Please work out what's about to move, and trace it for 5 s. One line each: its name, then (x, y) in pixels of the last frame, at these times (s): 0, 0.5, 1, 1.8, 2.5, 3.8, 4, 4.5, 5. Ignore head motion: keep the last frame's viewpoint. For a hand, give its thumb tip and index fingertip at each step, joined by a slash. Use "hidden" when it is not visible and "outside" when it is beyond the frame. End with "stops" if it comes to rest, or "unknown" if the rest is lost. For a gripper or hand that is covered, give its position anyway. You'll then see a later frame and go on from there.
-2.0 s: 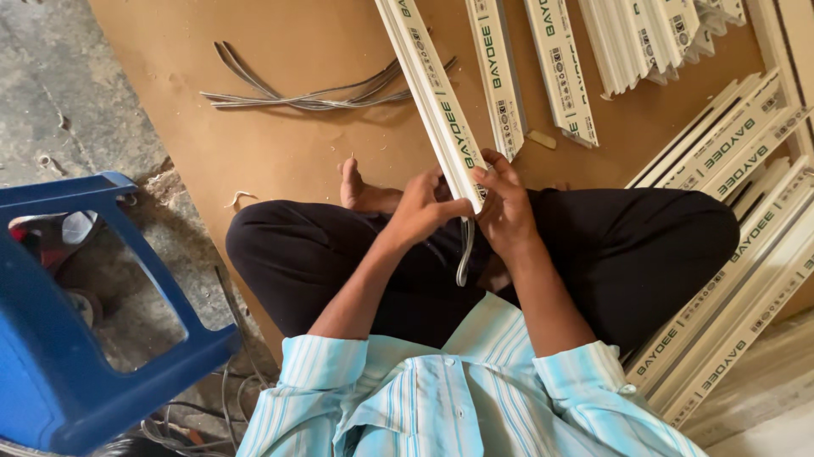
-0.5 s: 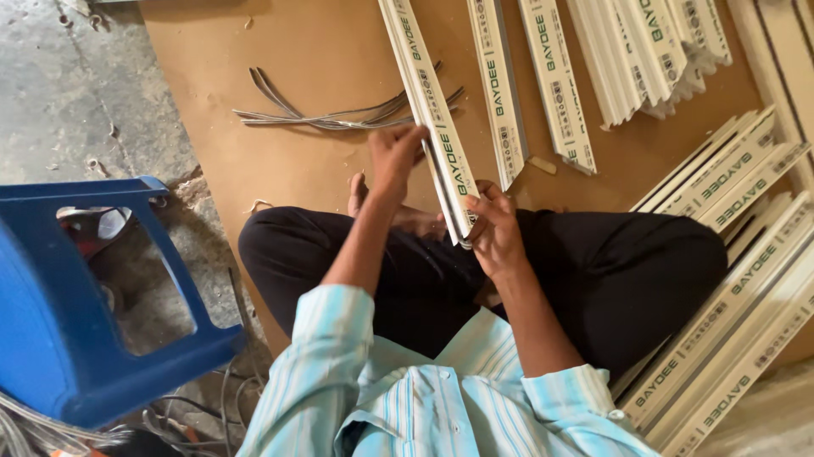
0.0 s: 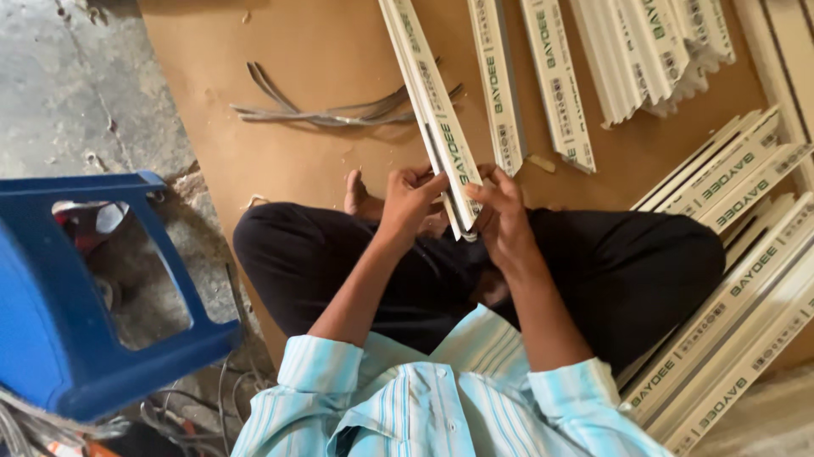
white BAYDEE PVC profile: (425, 95) (426, 75) (417, 36) (412, 48) (408, 37) (458, 185) (456, 193) (456, 191) (456, 184)
grey seal strip: (448, 203) (453, 184) (459, 147) (434, 206) (459, 209) (487, 225) (484, 233) (480, 223) (485, 234)
left hand: (444, 168)/(451, 166) (434, 132)/(449, 135) (420, 85)/(438, 95) (410, 80)/(421, 96) (426, 85)/(429, 102) (410, 82)/(411, 101) (405, 84)/(409, 108) (410, 91)/(411, 117) (435, 123)/(431, 118)
right hand: (474, 187)/(471, 175) (468, 152)/(466, 150) (445, 118)/(454, 116) (481, 343)/(476, 310) (434, 97)/(438, 102) (508, 281)/(491, 272) (511, 287)/(486, 275) (524, 287)/(489, 287) (520, 279)/(486, 282)

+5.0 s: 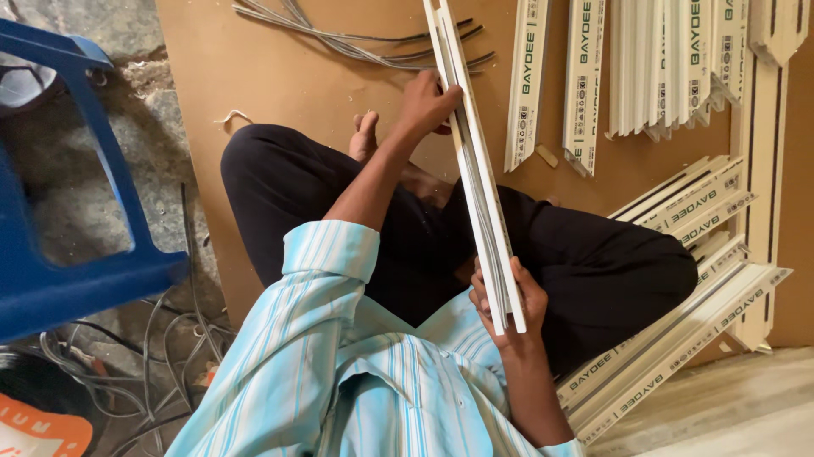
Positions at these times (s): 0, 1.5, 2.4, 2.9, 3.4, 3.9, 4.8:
white BAYDEE PVC profile: (472, 152) (464, 83) (455, 61) (461, 95) (466, 138) (464, 144) (477, 188)
grey seal strip: (478, 209) (466, 239) (453, 217) (479, 192) (472, 183) (470, 186) hidden
left hand: (461, 83)/(453, 77) (470, 155)/(468, 109) (451, 134)/(458, 108) (446, 68)/(452, 70) (432, 62)/(434, 75) (432, 67)/(431, 79) (419, 99)/(471, 99)
right hand: (521, 258)/(486, 255) (490, 129)/(470, 124) (476, 118)/(460, 114) (502, 164)/(477, 172) (523, 226)/(496, 223) (519, 241)/(496, 234) (533, 276)/(486, 271)

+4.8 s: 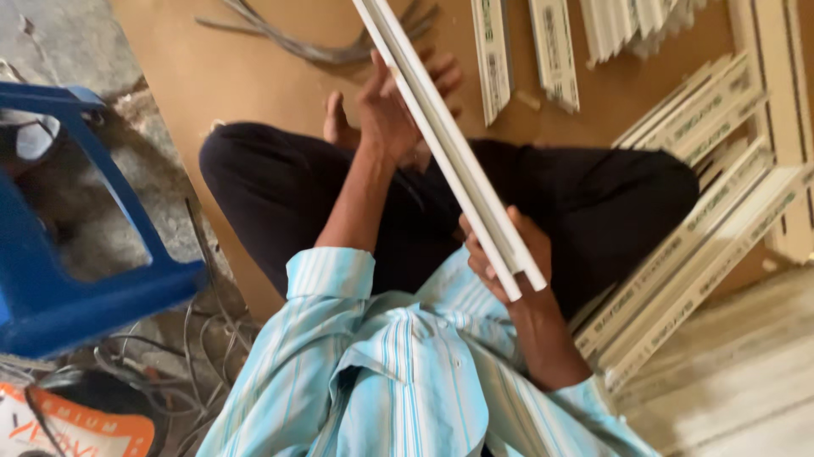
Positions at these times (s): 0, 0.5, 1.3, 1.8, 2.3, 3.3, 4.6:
white BAYDEE PVC profile: (444, 133) (411, 123) (733, 171) outside outside (554, 148) (692, 233)
left hand: (373, 60)/(431, 50) (403, 63)/(403, 57) (565, 129)/(561, 118) (604, 196)/(616, 124) outside (576, 223)/(630, 219) (445, 163)/(451, 144)
right hand: (517, 210)/(470, 214) (446, 291)/(463, 214) (614, 300)/(678, 286) (552, 295)/(575, 224) (543, 159)/(627, 84) (553, 321)/(552, 250) (604, 286)/(661, 297)

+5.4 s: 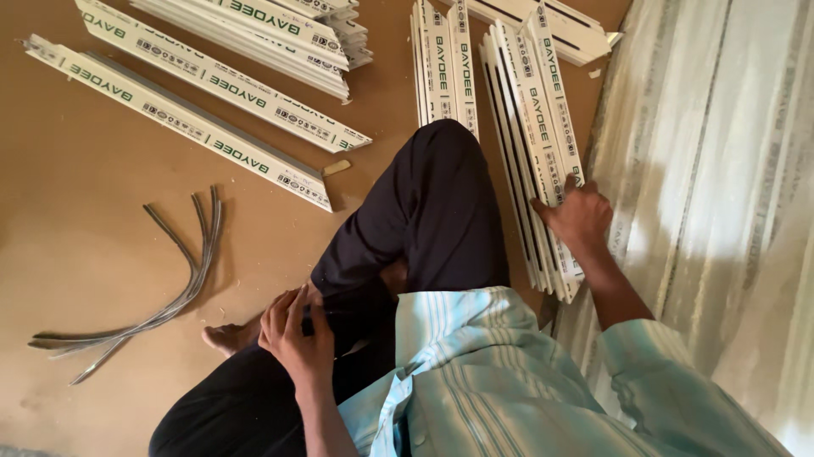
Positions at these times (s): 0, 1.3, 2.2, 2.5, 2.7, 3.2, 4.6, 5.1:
white BAYDEE PVC profile: (539, 140) (537, 136) (550, 115) stops
bunch of grey seal strips: (181, 301) (181, 301) (181, 301) (181, 301) (181, 301) (181, 301) (191, 284) (197, 279)
left hand: (315, 303)/(303, 288) (311, 303)/(299, 293) (318, 301)/(311, 292) (329, 304)/(319, 292) (326, 302)/(317, 291) (239, 241)/(231, 233) (218, 234)/(215, 233) (222, 232)/(222, 226)
right hand: (532, 205)/(573, 177) (530, 186)/(557, 159) (528, 190)/(585, 136) (533, 183)/(595, 124) (532, 185)/(594, 126) (551, 151)/(618, 102) (481, 154)/(525, 95) (482, 152)/(527, 92)

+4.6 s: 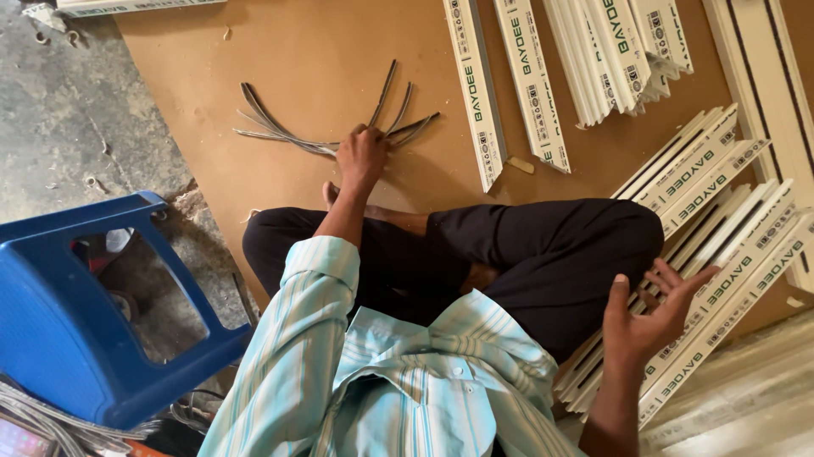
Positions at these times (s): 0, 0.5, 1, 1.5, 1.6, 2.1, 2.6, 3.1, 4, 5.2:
white BAYDEE PVC profile: (469, 70) (469, 70) (469, 70) (469, 70) (469, 70) (469, 70) (465, 36) (441, 55) (401, 68) (402, 72)
bunch of grey seal strips: (343, 149) (351, 150) (403, 188) (507, 241) (535, 254) (691, 328) (583, 278) (622, 257) (539, 253) (513, 240)
grey seal strip: hidden hidden (393, 169) (322, 212) stops
left hand: (389, 133)/(386, 130) (393, 134)/(397, 130) (400, 199)/(411, 191) (485, 252)/(487, 280) (509, 257)/(504, 285) (480, 273)/(476, 269) (510, 146)/(466, 118) (461, 123)/(464, 122) (403, 166)/(417, 151) (412, 153)/(432, 155)
right hand: (626, 275)/(718, 275) (628, 273)/(721, 274) (478, 233)/(503, 172) (540, 198)/(521, 228) (613, 201)/(596, 228) outside (595, 278)/(574, 290) (629, 228)/(607, 216) (488, 188)/(484, 169) (444, 173)/(439, 157)

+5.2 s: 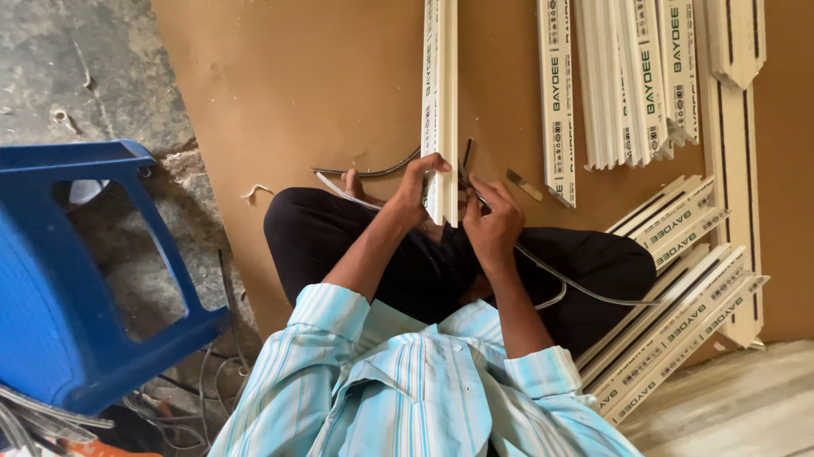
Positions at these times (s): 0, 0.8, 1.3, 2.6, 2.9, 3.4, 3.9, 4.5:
white BAYDEE PVC profile: (440, 83) (436, 91) (435, 89) (439, 119) stops
bunch of grey seal strips: (541, 267) (544, 274) (502, 285) (527, 261) stops
right hand: (473, 190)/(473, 174) (467, 209)/(468, 203) (475, 167)/(478, 159) (461, 238)/(477, 246) stops

